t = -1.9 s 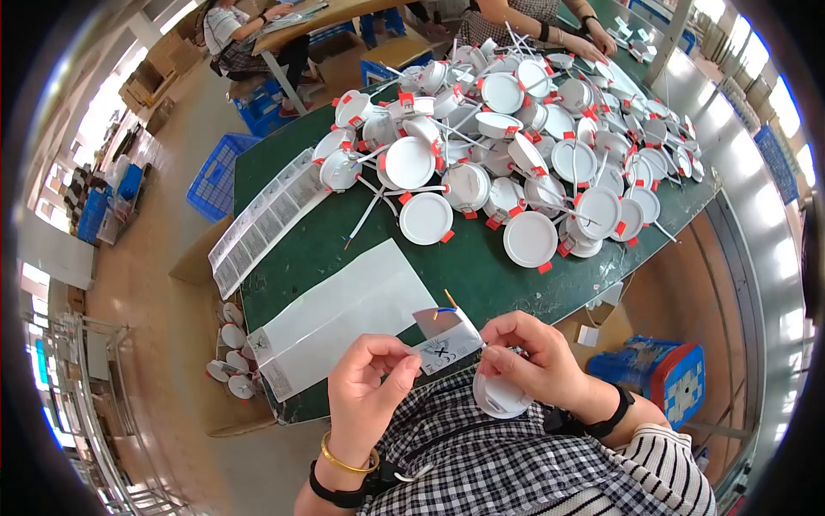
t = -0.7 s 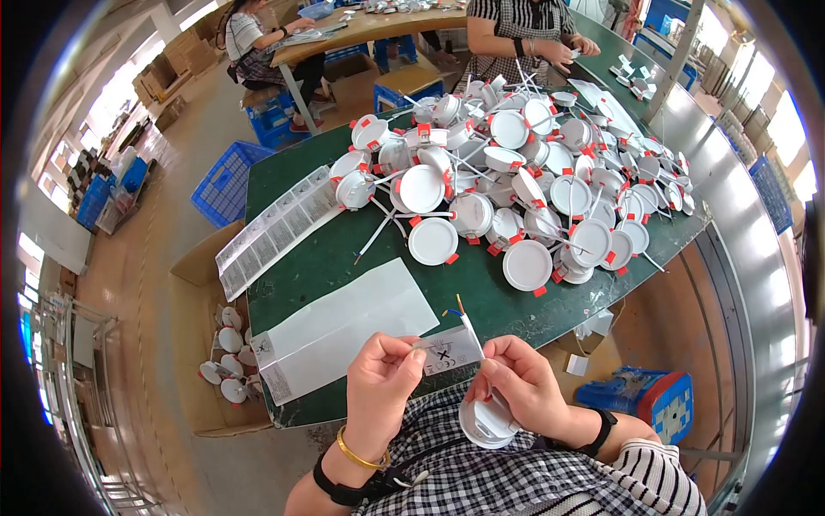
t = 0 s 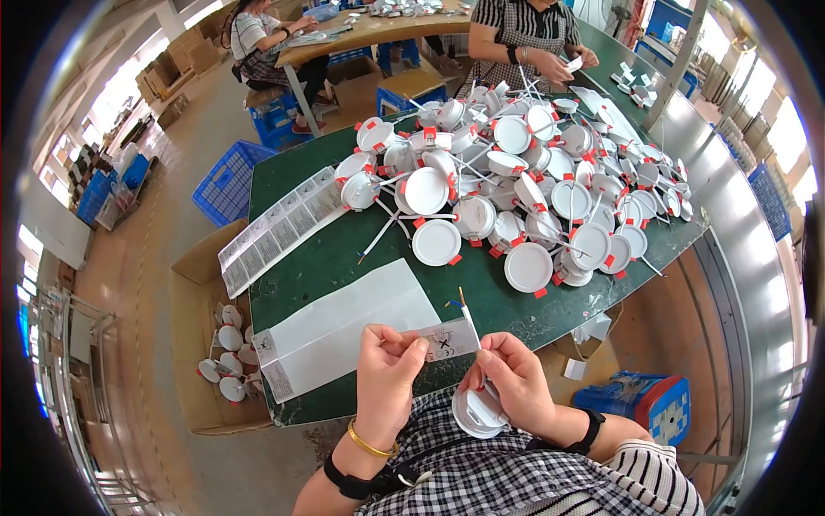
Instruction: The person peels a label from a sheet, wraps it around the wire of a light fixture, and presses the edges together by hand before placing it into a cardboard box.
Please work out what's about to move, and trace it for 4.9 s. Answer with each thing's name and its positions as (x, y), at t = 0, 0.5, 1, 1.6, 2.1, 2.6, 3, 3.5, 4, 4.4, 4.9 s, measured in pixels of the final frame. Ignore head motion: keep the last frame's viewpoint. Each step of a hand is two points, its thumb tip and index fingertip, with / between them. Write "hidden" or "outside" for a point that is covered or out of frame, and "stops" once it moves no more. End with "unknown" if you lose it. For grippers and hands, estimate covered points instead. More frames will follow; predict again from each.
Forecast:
white round light fixture with red clips: (480, 409) (488, 412) (505, 419) (486, 409) (435, 414) (223, 326) hidden hidden hidden hidden hidden
white round light fixture with red clips: (528, 268) (528, 268) (528, 268) (528, 268) (528, 268) (527, 268) (468, 342) (429, 381) (423, 371) (412, 380) (418, 356)
printed grey label: (445, 341) (453, 342) (457, 347) (446, 355) (376, 358) (186, 311) hidden hidden hidden hidden hidden
left hand: (420, 341)/(404, 334) (455, 345)/(454, 348) (467, 360)/(465, 354) (387, 356)/(397, 345) (364, 367)/(371, 364) (174, 322)/(181, 318) (323, 348)/(325, 335) (410, 364)/(414, 350) (438, 394)/(418, 348) (431, 385)/(418, 356) (250, 345)/(240, 332)
right hand: (484, 352)/(477, 350) (483, 358)/(476, 359) (480, 373)/(477, 367) (471, 354)/(475, 366) (402, 371)/(401, 370) (527, 276)/(535, 246) (471, 373)/(463, 322) (476, 342)/(461, 335) (422, 337)/(416, 324) (409, 378)/(383, 359) (451, 257)/(439, 279)

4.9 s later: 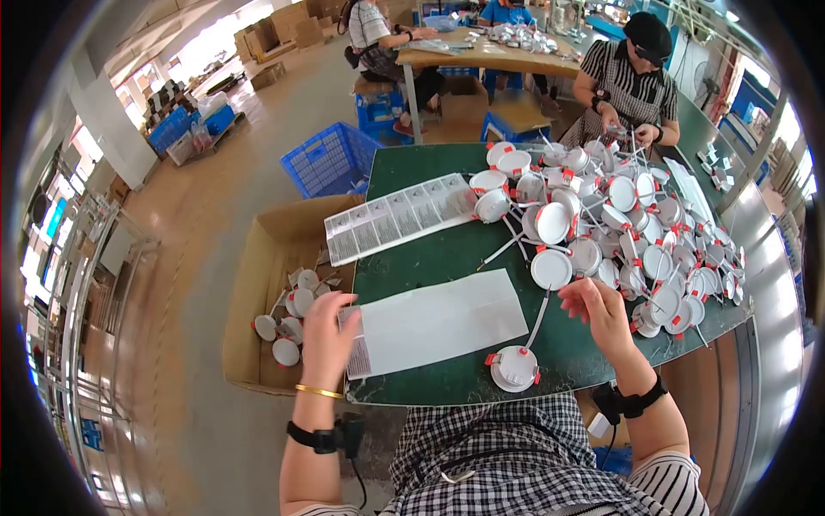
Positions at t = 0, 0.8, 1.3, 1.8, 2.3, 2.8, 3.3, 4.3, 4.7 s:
white round light fixture with red clips: (514, 368) (514, 368) (514, 368) (514, 368) (514, 368) (514, 368) (514, 368) (522, 428) (524, 422)
white label backing sheet: (436, 321) (475, 379) (612, 439) (621, 417) (634, 378) (634, 378) (634, 378) hidden hidden
printed grey label: (355, 343) (355, 446) (610, 428) (634, 388) (611, 388) (593, 395) (521, 432) (514, 363) (515, 361)
left hand: (355, 315)/(349, 300) (334, 458)/(318, 447) (618, 419)/(637, 416) (640, 390)/(648, 382) (621, 380)/(624, 373) (592, 392)/(592, 377) (529, 451)/(535, 426) (504, 367)/(500, 362) (507, 360)/(504, 356)
right hand: (584, 282)/(564, 299) (618, 371)/(643, 326) (672, 432)/(659, 428) (643, 436)/(639, 435) (652, 372)/(656, 366) (615, 410)/(612, 393) (559, 436)/(550, 425) (525, 398)/(523, 396) (527, 393)/(524, 391)

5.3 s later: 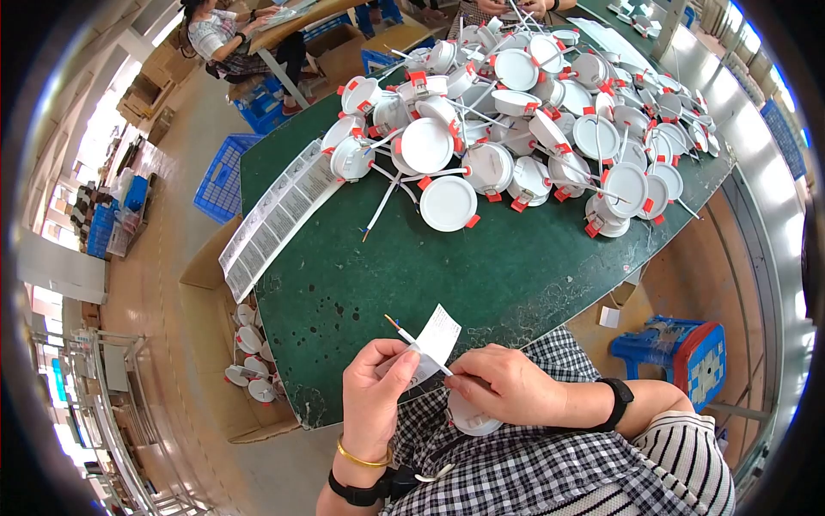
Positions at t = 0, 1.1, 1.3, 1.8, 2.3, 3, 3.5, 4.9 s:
white round light fixture with red clips: (474, 409) (505, 390) (522, 398) (524, 416) (515, 413) (511, 389) (522, 392) (387, 358)
printed grey label: (433, 343) (448, 348) (469, 353) (480, 365) (481, 356) (479, 319) (490, 327) (296, 364)
left hand: (412, 354)/(410, 349) (434, 363)/(422, 340) (438, 371)/(429, 359) (442, 375)/(436, 369) (445, 367)/(433, 361) (440, 331)/(425, 298) (467, 331)/(471, 324) (362, 371)/(364, 328)
right hand: (457, 386)/(455, 378) (498, 363)/(487, 339) (522, 366)/(507, 343) (533, 384)/(517, 363) (532, 376)/(517, 355) (529, 341)/(517, 318) (537, 344)/(521, 321) (399, 308)/(385, 278)

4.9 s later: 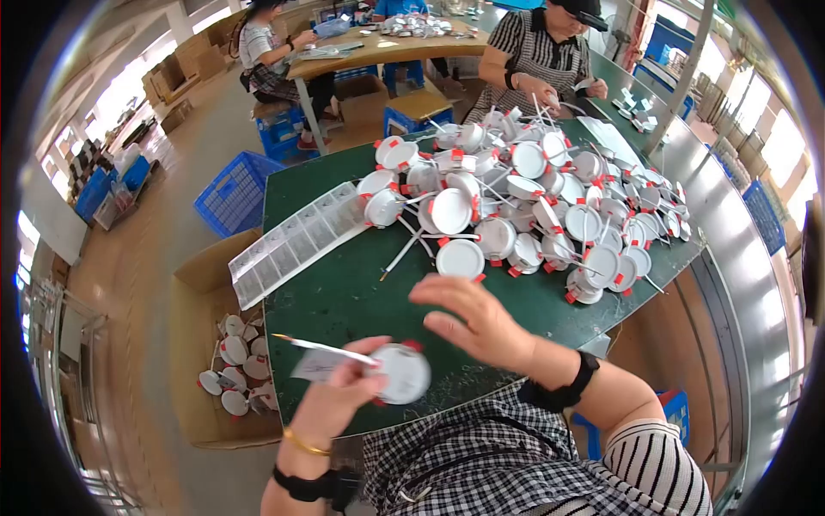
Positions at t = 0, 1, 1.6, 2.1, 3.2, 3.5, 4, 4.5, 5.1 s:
white round light fixture with red clips: (460, 259) (517, 242) (470, 304) stops
sheet of printed grey labels: (297, 243) (304, 239) (281, 246) (373, 409) (433, 419) (447, 415) (457, 407) (477, 401) (478, 392)
left hand: (381, 378)/(384, 344) (267, 245)/(256, 240) (239, 264)/(239, 263) (262, 425)/(260, 416) (461, 412)/(452, 410) (458, 415)/(451, 406) (441, 412)/(432, 404) (437, 405)/(431, 401) (397, 396)/(392, 389)
right hand: (428, 325)/(421, 300) (542, 242)/(528, 230) (498, 315)/(496, 286) (469, 365)/(462, 316) (504, 404)/(502, 392) (509, 398)/(513, 394) (552, 373)/(554, 372) (576, 365)/(575, 365) (594, 347)/(588, 351)

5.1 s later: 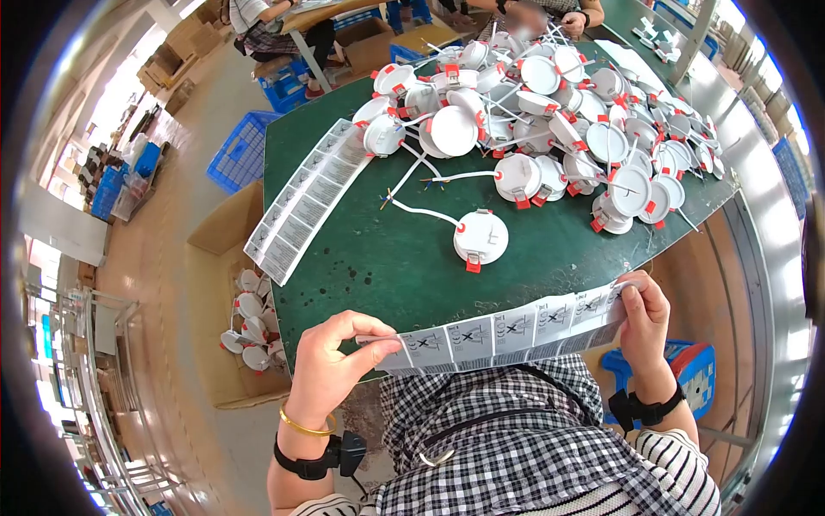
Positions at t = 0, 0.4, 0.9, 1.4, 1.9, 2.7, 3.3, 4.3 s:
white round light fixture with red clips: (481, 237) (481, 237) (481, 237) (476, 242) (504, 295) (527, 285) (523, 272) (523, 272)
sheet of printed grey labels: (492, 338) (496, 331) (493, 325) (354, 319) (361, 301) (361, 301) (361, 301) (336, 318)
printed grey label: hidden hidden hidden (441, 312) (440, 308) (437, 301) (437, 301) (413, 340)
left hand: (393, 344)/(386, 336) (387, 333)/(379, 316) (367, 320)/(371, 316) (246, 299)/(257, 303) (508, 319)/(510, 286) (535, 304)/(533, 267) (433, 259)/(431, 252) (403, 313)/(400, 313)
right hand: (624, 289)/(618, 294) (630, 288)/(621, 292) (632, 293)/(623, 296) (470, 228)/(464, 215) (504, 264)/(513, 273) (519, 237)/(515, 222) (486, 314)/(477, 303) (416, 297)/(405, 293)

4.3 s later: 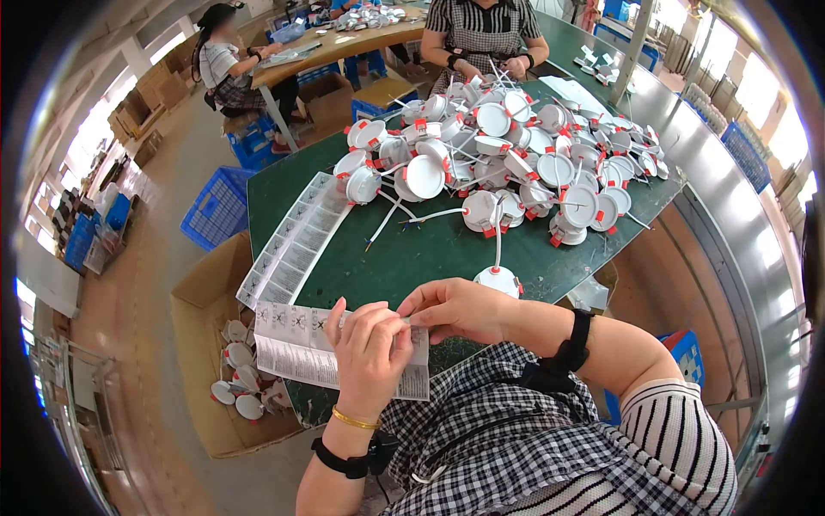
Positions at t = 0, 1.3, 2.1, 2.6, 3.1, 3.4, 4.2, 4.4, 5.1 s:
white round light fixture with red clips: (496, 284) (496, 284) (519, 374) (515, 377) (516, 374) (516, 374) (517, 373) (517, 368) (546, 357)
sheet of printed grey labels: (338, 348) (354, 334) stops
printed grey label: (414, 355) (509, 354) (473, 317) (470, 327) (469, 327) (469, 327) (469, 325) (473, 320) (504, 321)
left hand: (403, 330)/(402, 328) (498, 376)/(495, 341) (469, 326)/(457, 319) (466, 324)/(460, 322) (466, 324)/(460, 323) (466, 325)/(460, 325) (467, 323)/(459, 324) (467, 323)/(461, 323) (482, 328)/(471, 316)
right hand: (412, 316)/(401, 315) (535, 346)/(519, 335) (503, 350)/(497, 347) (501, 351)/(499, 350) (502, 348)/(500, 347) (502, 348)/(500, 346) (503, 349)/(504, 337) (501, 348)/(502, 328) (543, 329)/(533, 313)

